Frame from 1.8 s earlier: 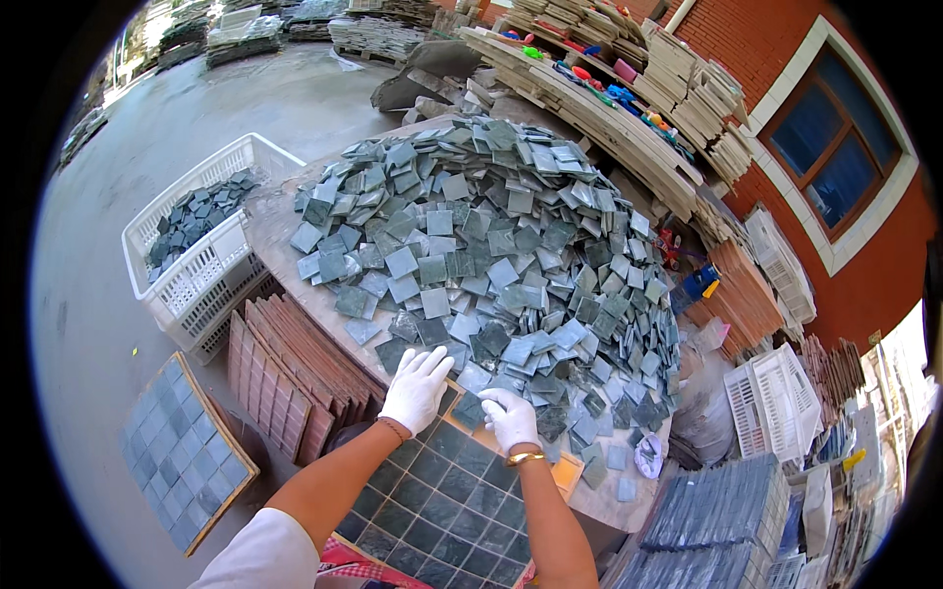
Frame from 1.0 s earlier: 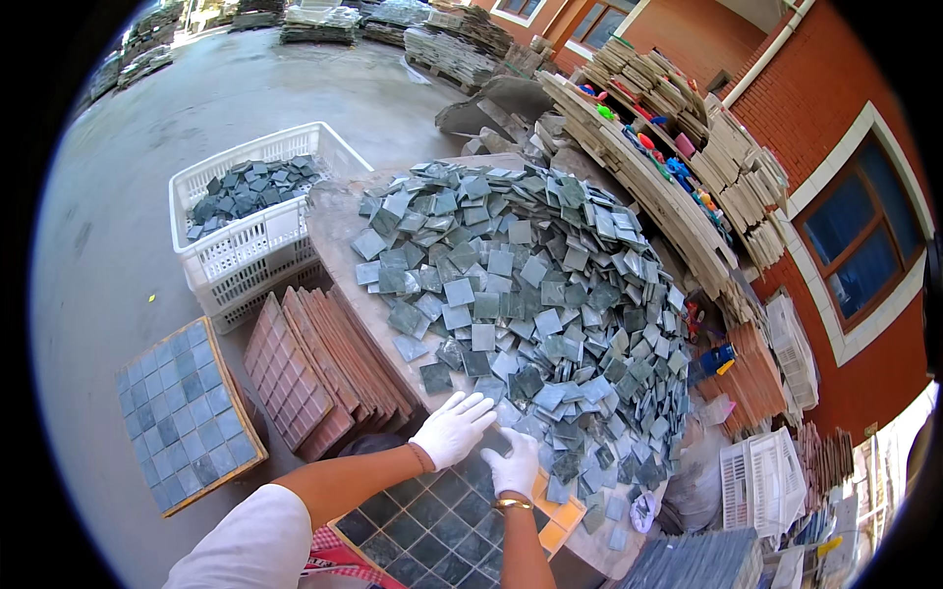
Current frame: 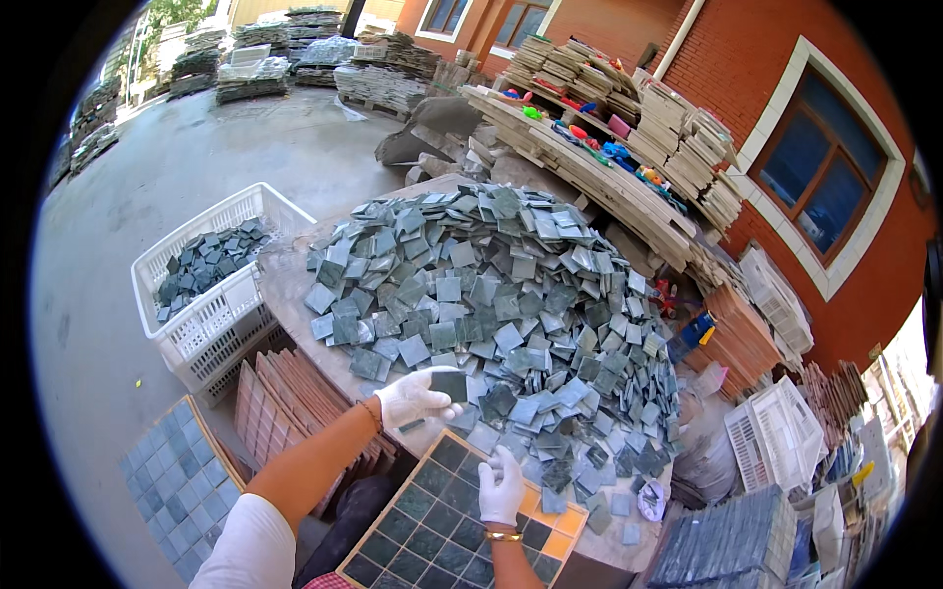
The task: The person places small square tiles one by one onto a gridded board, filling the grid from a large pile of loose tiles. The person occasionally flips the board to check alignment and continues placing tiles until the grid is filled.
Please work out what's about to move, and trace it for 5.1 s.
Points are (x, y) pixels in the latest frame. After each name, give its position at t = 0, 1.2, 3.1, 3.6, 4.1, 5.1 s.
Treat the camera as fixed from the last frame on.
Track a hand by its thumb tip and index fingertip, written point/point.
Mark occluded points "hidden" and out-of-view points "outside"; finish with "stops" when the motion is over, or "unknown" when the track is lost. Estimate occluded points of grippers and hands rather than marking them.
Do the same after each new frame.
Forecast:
yellow grid tray: (457, 537) (456, 538) (473, 535) (477, 532) (480, 529) (474, 537)
dark green square tile: hidden hidden hidden hidden (597, 406) (530, 489)
left hand: (451, 402)/(465, 380) (451, 501)/(466, 479) (488, 520)/(499, 477) (490, 517)/(500, 479) (501, 517)/(510, 481) (492, 501)/(500, 471)
right hand: (482, 467)/(497, 452) (502, 483)/(504, 466) (566, 434)/(572, 425) (502, 414)/(510, 393) (581, 409)/(594, 407) (531, 486)/(533, 471)

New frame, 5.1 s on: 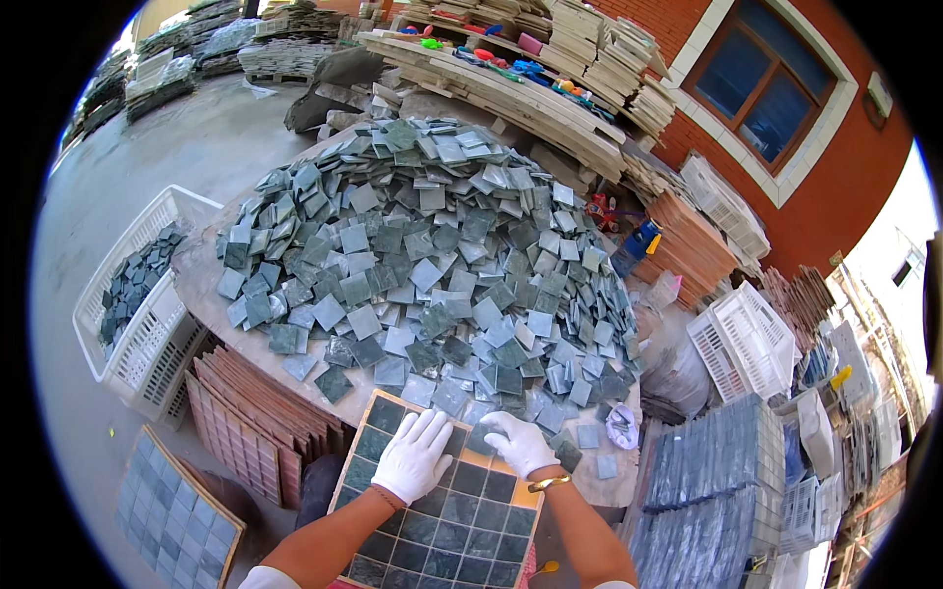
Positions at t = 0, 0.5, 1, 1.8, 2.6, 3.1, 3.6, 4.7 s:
dark green square tile: hidden hidden (530, 431) (546, 431) (540, 444) (519, 449) (519, 451) hidden
left hand: (448, 458)/(449, 424) (452, 454)/(446, 412) (480, 492)/(493, 458) (428, 528)/(409, 476) (423, 497)/(409, 450) (432, 467)/(418, 420) (427, 468)/(415, 419) (481, 496)/(485, 453)
right hand: (487, 435)/(486, 417) (495, 447)/(503, 424) (534, 435)/(538, 417) (555, 433)/(557, 418) (550, 443)/(547, 430) (514, 453)/(514, 438) (497, 462)/(512, 443) (595, 415)/(585, 389)

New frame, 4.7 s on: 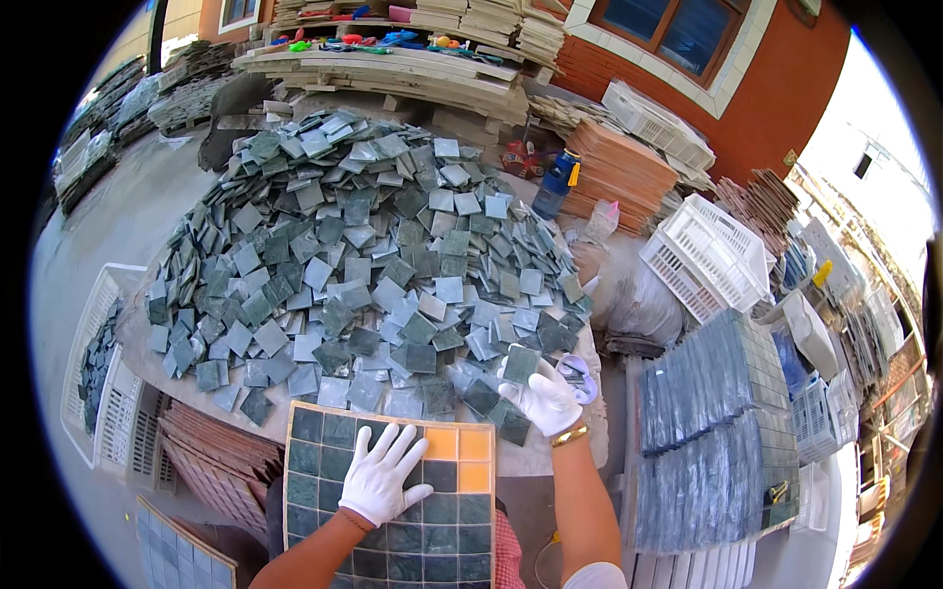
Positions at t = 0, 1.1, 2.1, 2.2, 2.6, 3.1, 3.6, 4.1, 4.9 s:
dark green square tile: (520, 364) (441, 441) hidden hidden hidden (440, 443) stops
dark green square tile: (482, 396) (506, 408) (472, 438) stops
dark green square tile: hidden hidden hidden hidden (565, 423) (471, 474) stops
left hand: (430, 489)/(421, 443) (446, 487)/(439, 441) (459, 492)/(465, 449) (463, 493)/(466, 450) (451, 475)/(451, 438) (417, 445)/(418, 417) (471, 566)/(472, 522) outside (251, 540)/(265, 532)
right hand: (528, 376)/(514, 349) (494, 416)/(507, 397) (474, 447)/(476, 422) (500, 441)/(506, 418) (561, 423)/(566, 412) (467, 476)/(470, 455) (474, 461)/(494, 419) (297, 569)/(273, 519) (397, 588)/(393, 538)

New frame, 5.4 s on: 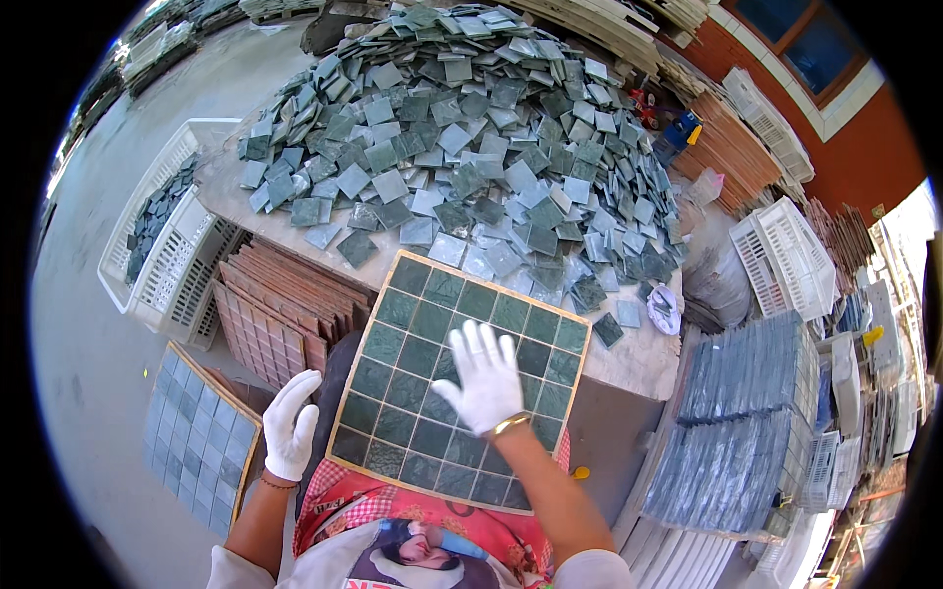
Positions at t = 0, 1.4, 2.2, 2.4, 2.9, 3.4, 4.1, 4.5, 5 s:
yellow grid tray: (460, 378) (467, 387) (464, 384) (462, 379) (439, 391) (559, 382) hidden hidden hidden
reddish-orange grid tray: (259, 339) (250, 339) (245, 351) (248, 353) (187, 284) (375, 371) (467, 379) (463, 380) (482, 352)
left hand: (315, 408)/(315, 381) (286, 349)/(276, 331) (288, 362)/(288, 361) (269, 358)/(269, 362) (148, 314)/(141, 311) (283, 429)/(241, 357) (359, 385)/(336, 392) (366, 345)/(370, 324) (382, 331)/(383, 306)
right hand: (430, 392)/(450, 339) (541, 394)/(570, 353) (543, 406)/(571, 370) (539, 409)/(569, 373) (377, 409)/(360, 375) (493, 440)/(479, 394) (548, 424)/(557, 436) (548, 406)/(543, 403) (569, 396)/(574, 377)

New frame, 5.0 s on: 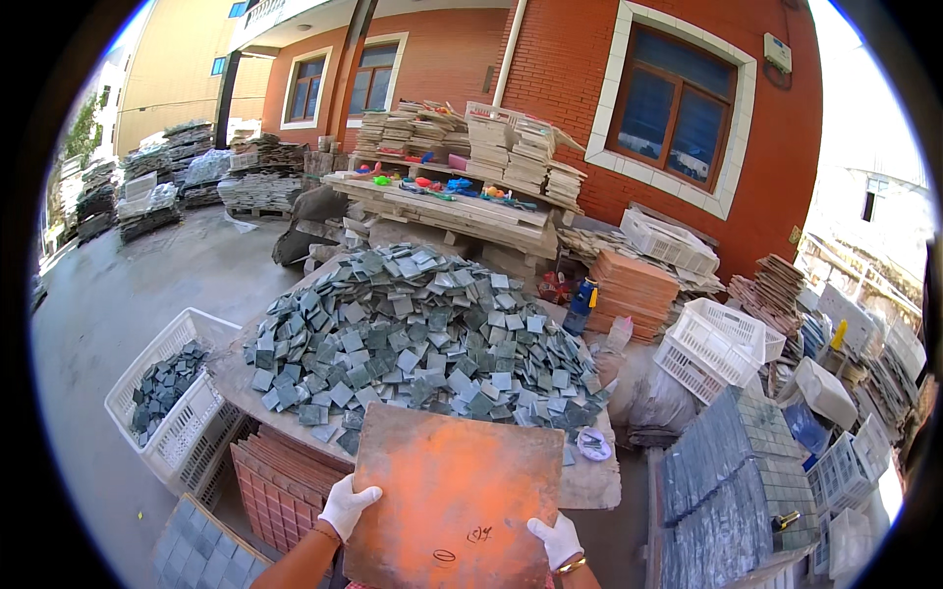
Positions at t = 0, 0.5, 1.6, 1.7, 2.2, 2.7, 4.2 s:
yellow grid tray: hidden (437, 532) (433, 540) (430, 541) (441, 525) (466, 407) (450, 384)
reddish-orange grid tray: (454, 501) hidden hidden hidden hidden (449, 519) (442, 521)
left hand: (380, 491)/(378, 476) (366, 526)/(369, 508) (411, 474)/(410, 448) (407, 482)/(404, 454) (360, 535)/(357, 504) (323, 391)/(345, 369) (433, 500)/(433, 463)
right hand: (528, 521)/(532, 510) (538, 533)/(543, 510) (484, 493)/(496, 464) (487, 501)/(499, 471) (525, 556)/(540, 529) (571, 432)/(572, 404) (484, 503)/(517, 469)

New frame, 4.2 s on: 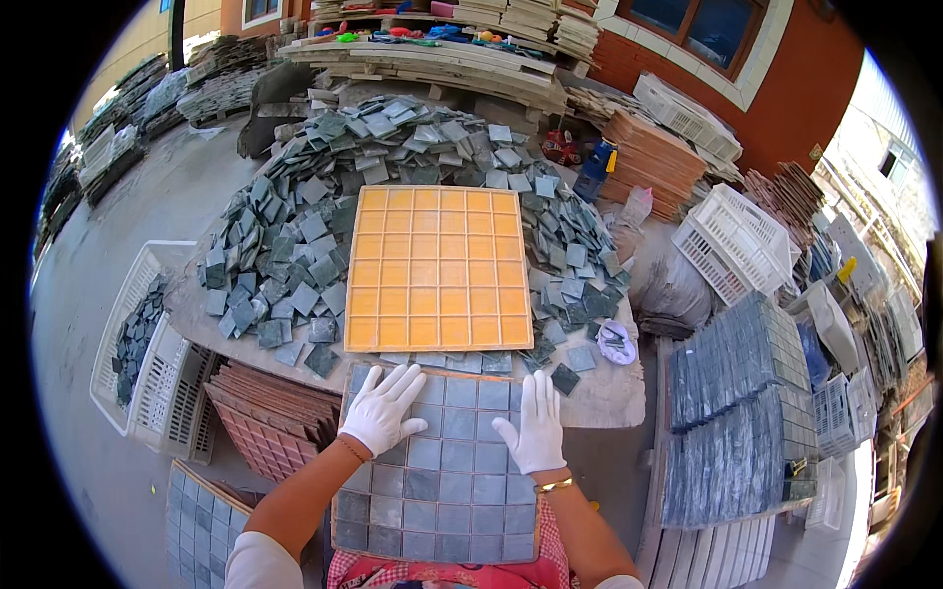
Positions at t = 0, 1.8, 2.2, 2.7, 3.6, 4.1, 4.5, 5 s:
reddish-orange grid tray: (438, 465) (436, 465) (434, 465) (414, 466) (397, 469) (402, 467) (411, 462) (423, 461)
left hand: (427, 422)/(422, 374) (424, 531)/(409, 478) (393, 539)/(362, 492) (378, 501)/(341, 456) (374, 500)/(347, 465) (373, 501)/(345, 466) (406, 551)/(404, 515) (435, 528)/(414, 479)
right hand: (488, 423)/(527, 378) (476, 544)/(475, 500) (489, 534)/(497, 497) (402, 513)/(397, 495) (418, 524)/(410, 488) (414, 530)/(407, 495) (430, 515)/(422, 496) (481, 425)/(494, 390)

